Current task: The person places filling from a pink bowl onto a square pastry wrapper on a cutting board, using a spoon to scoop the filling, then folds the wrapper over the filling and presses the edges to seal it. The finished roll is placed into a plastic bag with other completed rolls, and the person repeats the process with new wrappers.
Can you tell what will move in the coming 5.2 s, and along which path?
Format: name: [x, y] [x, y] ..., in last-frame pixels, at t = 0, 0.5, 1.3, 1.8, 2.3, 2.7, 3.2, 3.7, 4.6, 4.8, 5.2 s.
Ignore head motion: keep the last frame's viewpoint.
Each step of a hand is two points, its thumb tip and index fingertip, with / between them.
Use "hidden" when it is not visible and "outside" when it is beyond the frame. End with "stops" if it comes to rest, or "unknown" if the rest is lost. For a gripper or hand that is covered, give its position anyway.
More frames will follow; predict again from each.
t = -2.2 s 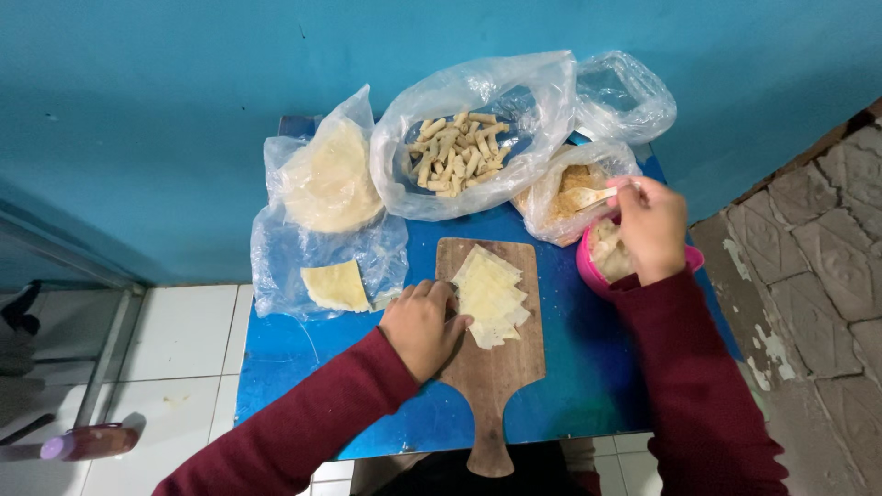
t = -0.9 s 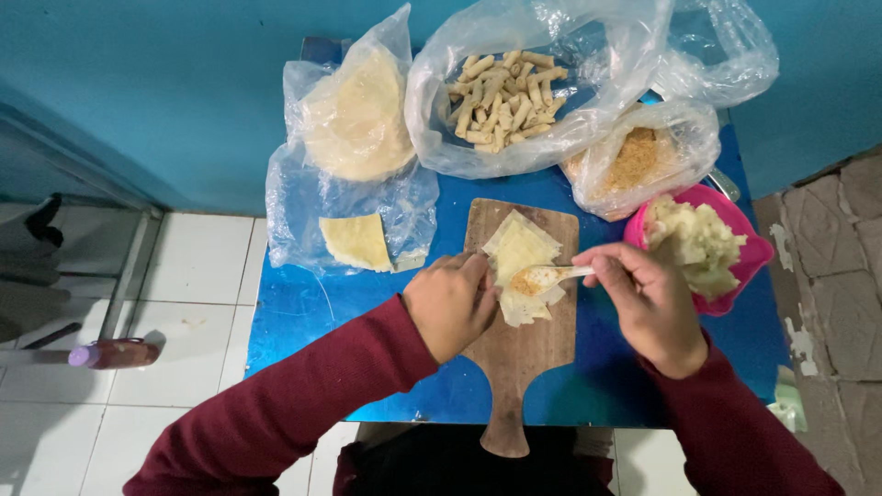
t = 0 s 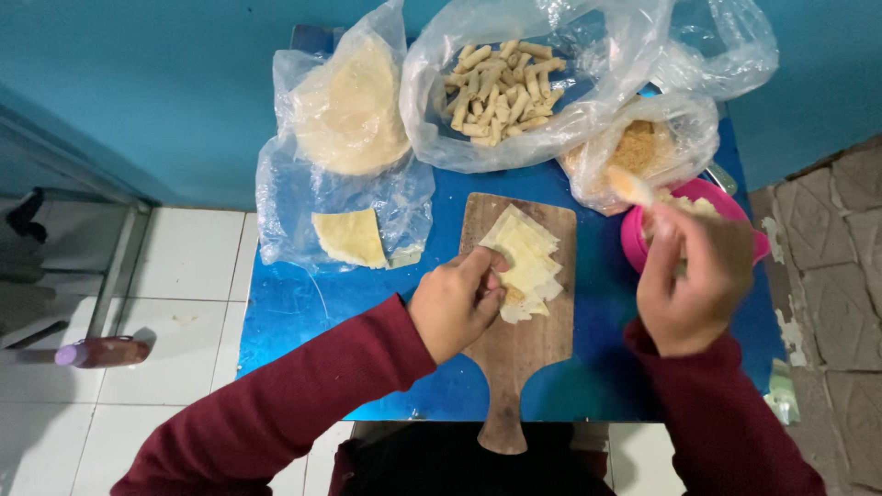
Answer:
white plastic spoon: [645, 194] [632, 171] stops
pale yellow pastry wrapper: [522, 282] [520, 257] [519, 256] [518, 264] [522, 245] [522, 262] [526, 258] stops
left hand: [497, 293]/[498, 267] [497, 262]/[503, 239] [502, 266]/[515, 244] [491, 279]/[507, 266] [513, 270]/[507, 257] [512, 271]/[515, 263] [514, 273]/[517, 263] [514, 271]/[519, 263] [518, 268]/[515, 263] [517, 275]/[514, 260] [518, 267]/[513, 264]
right hand: [658, 226]/[652, 212] [547, 274]/[567, 269] [540, 269]/[530, 260] [521, 293]/[525, 275] [526, 268]/[533, 261] [545, 279]/[530, 263] [536, 272]/[534, 262] [537, 275]/[536, 264] [537, 268]/[540, 261] [534, 266]/[538, 259] [540, 268]/[545, 265]

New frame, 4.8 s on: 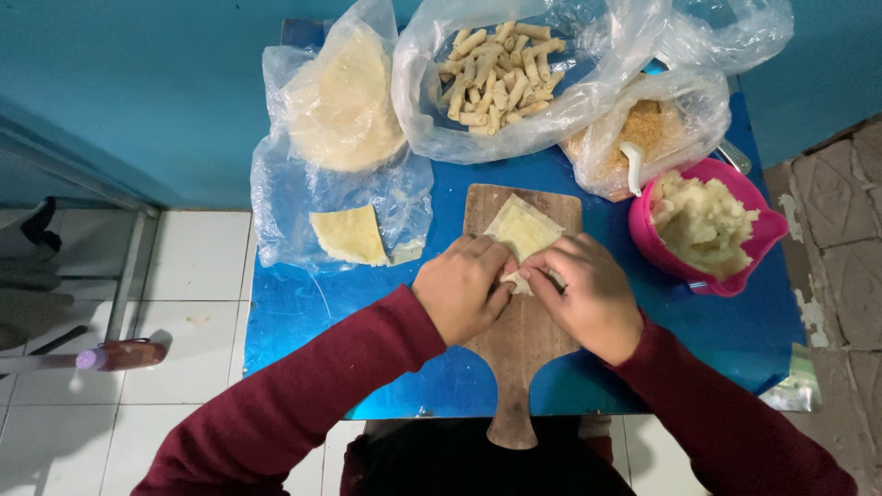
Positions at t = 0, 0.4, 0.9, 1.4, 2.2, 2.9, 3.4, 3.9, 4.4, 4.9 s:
white plastic spoon: [634, 165] [634, 165] [634, 165] [634, 165] [634, 165] [634, 165] [634, 165] [634, 165] [663, 129] [679, 142]
pale yellow pastry wrapper: [518, 271] [521, 264] [520, 261] [520, 256] [514, 250] [519, 233] [550, 160] [523, 131] [523, 131] hidden
left hand: [508, 285]/[504, 269] [509, 277]/[503, 274] [510, 277]/[510, 267] [507, 264]/[505, 259] [500, 266]/[505, 253] [509, 278]/[508, 240] [497, 277]/[492, 268] [493, 278]/[490, 269] [508, 268]/[506, 259] [523, 129]/[537, 105]
right hand: [525, 275]/[530, 268] [532, 277]/[537, 273] [535, 279]/[532, 269] [528, 270]/[534, 265] [531, 271]/[527, 263] [534, 260]/[525, 242] [579, 153]/[566, 145] [614, 226]/[626, 161] [678, 121]/[676, 108] [726, 108]/[707, 108]

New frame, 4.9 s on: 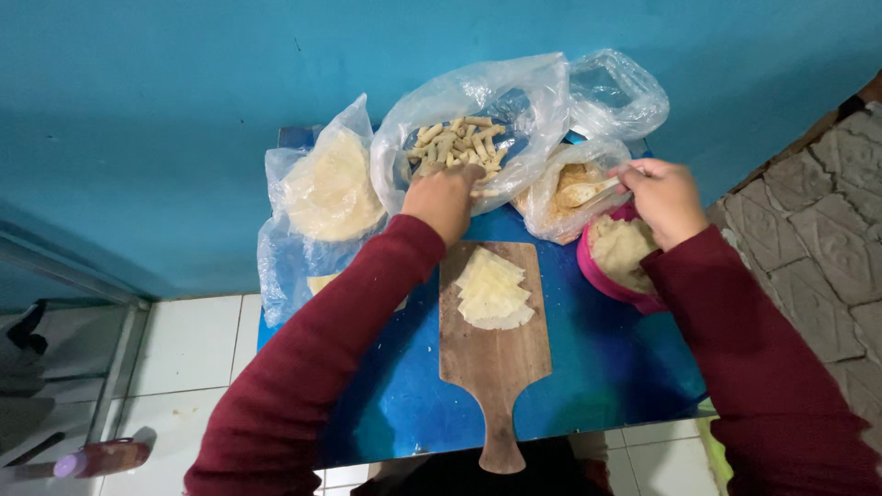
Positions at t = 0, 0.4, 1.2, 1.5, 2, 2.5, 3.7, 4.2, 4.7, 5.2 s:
white plastic spoon: [595, 189] [603, 189] [518, 298] [514, 298] [567, 255] [579, 209] stops
left hand: [473, 192]/[481, 173] [484, 167]/[464, 140] [473, 314]/[459, 304] [472, 312]/[465, 306] [473, 314]/[474, 297] [480, 304]/[478, 289] [480, 314]/[485, 307] [484, 306]/[482, 304] [481, 300]/[476, 299] [477, 301]/[480, 293]
right hand: [616, 162]/[604, 163] [644, 172]/[630, 175] [553, 301]/[546, 294] [546, 308]/[540, 299] [603, 257]/[594, 251] [544, 275]/[551, 263] [507, 327]/[503, 305] [502, 305]/[507, 301] [495, 303]/[505, 302] [497, 296]/[495, 291]

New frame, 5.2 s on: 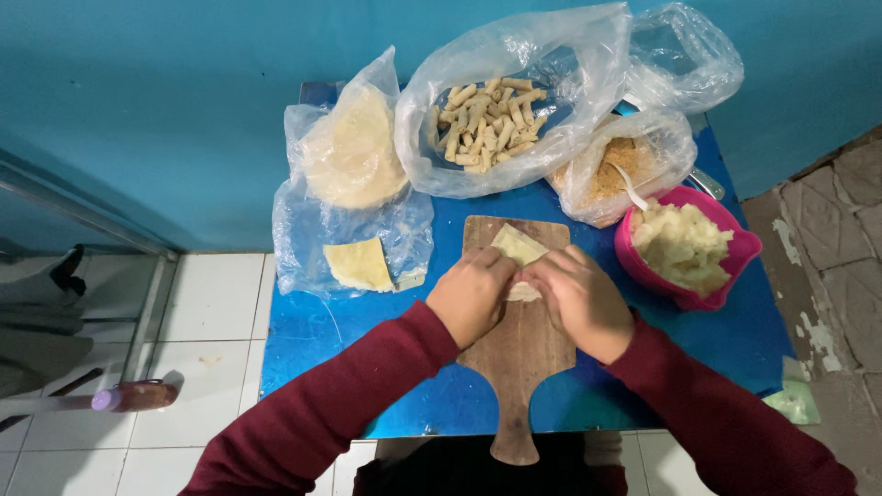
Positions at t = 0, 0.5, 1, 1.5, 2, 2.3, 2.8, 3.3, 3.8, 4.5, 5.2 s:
white plastic spoon: [630, 187] [630, 187] [630, 187] [630, 187] [630, 187] [630, 187] [630, 187] [630, 187] [630, 187] [641, 176] [597, 239]
pale yellow pastry wrapper: [520, 270] [519, 274] [520, 271] [520, 270] [510, 254] [513, 238] [527, 237] [543, 234] hidden hidden hidden
left hand: [507, 285]/[512, 277] [509, 281]/[506, 276] [509, 286]/[511, 275] [506, 281]/[507, 273] [507, 278]/[507, 247] [509, 278]/[502, 253] [513, 276]/[501, 254] [528, 239]/[527, 226] [484, 194]/[500, 132] [507, 294]/[491, 282] [503, 288]/[496, 270]
right hand: [531, 282]/[529, 276] [528, 280]/[534, 277] [530, 281]/[530, 277] [526, 278]/[527, 271] [534, 279]/[515, 259] [537, 256]/[523, 237] [547, 247]/[546, 226] [573, 246]/[570, 234] [626, 236]/[647, 199] [669, 164]/[658, 162] [654, 221]/[633, 225]

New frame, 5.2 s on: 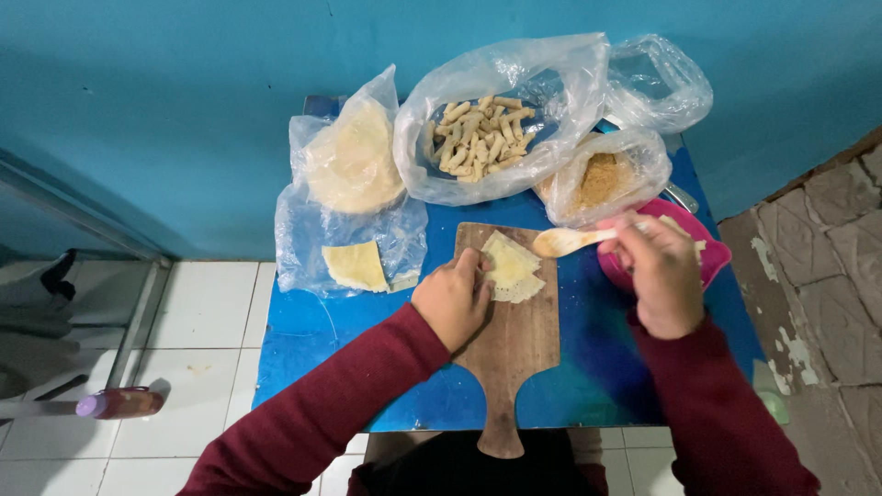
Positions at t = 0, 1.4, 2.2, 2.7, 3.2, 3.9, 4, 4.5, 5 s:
white plastic spoon: [573, 240] [598, 200] stops
pale yellow pastry wrapper: [511, 276] [516, 280] [514, 279] [508, 273] [509, 267] [504, 263] [504, 261] [505, 255] [501, 253]
left hand: [486, 283]/[480, 267] [504, 285]/[505, 267] [502, 291]/[512, 271] [507, 313]/[501, 284] [497, 277]/[492, 273] [504, 280]/[495, 272] [505, 279]/[494, 272] [498, 266]/[491, 259] [496, 267]/[490, 260]
right hand: [622, 223]/[604, 227] [530, 282]/[538, 270] [539, 279]/[537, 255] [522, 289]/[521, 284] [517, 278]/[528, 273] [512, 271]/[511, 269] [511, 273]/[512, 266] [512, 271]/[517, 260] [507, 265]/[511, 258]

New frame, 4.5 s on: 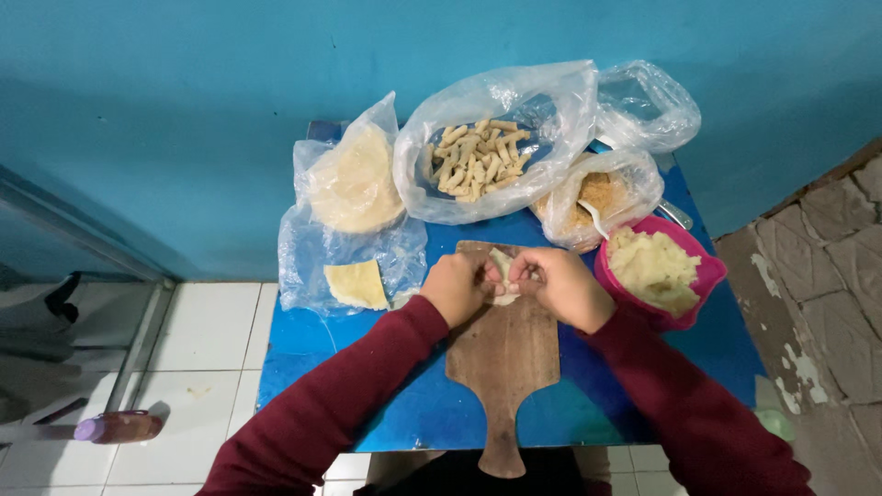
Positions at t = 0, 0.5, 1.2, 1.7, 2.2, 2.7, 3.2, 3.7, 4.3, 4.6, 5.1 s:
white plastic spoon: [595, 218] [595, 218] [595, 218] [595, 218] [595, 218] [595, 218] [595, 218] [594, 203] [617, 203] [628, 199] [529, 270]
pale yellow pastry wrapper: [504, 274] [499, 271] [498, 262] [508, 242] [523, 269] [528, 270] hidden hidden hidden hidden hidden
pale yellow pastry wrapper: hidden hidden [511, 283] [511, 283] [511, 283] [511, 283] [511, 283] [511, 283] [528, 281] [514, 288] [494, 291]
left hand: [497, 285]/[490, 278] [495, 285]/[489, 279] [489, 277]/[489, 272] [488, 283]/[484, 246] [516, 282]/[524, 257] [526, 283]/[529, 249] [482, 210]/[478, 200] [488, 268]/[472, 262] [515, 270]/[506, 264] [494, 282]/[489, 245] [464, 290]/[452, 284]
right hand: [511, 289]/[515, 279] [506, 283]/[509, 277] [508, 275]/[504, 262] [528, 250]/[517, 235] [539, 266]/[536, 248] [543, 266]/[538, 249] [573, 241]/[606, 203] [598, 215]/[599, 203] [651, 194]/[638, 193] [675, 190]/[660, 189] [561, 250]/[545, 256]

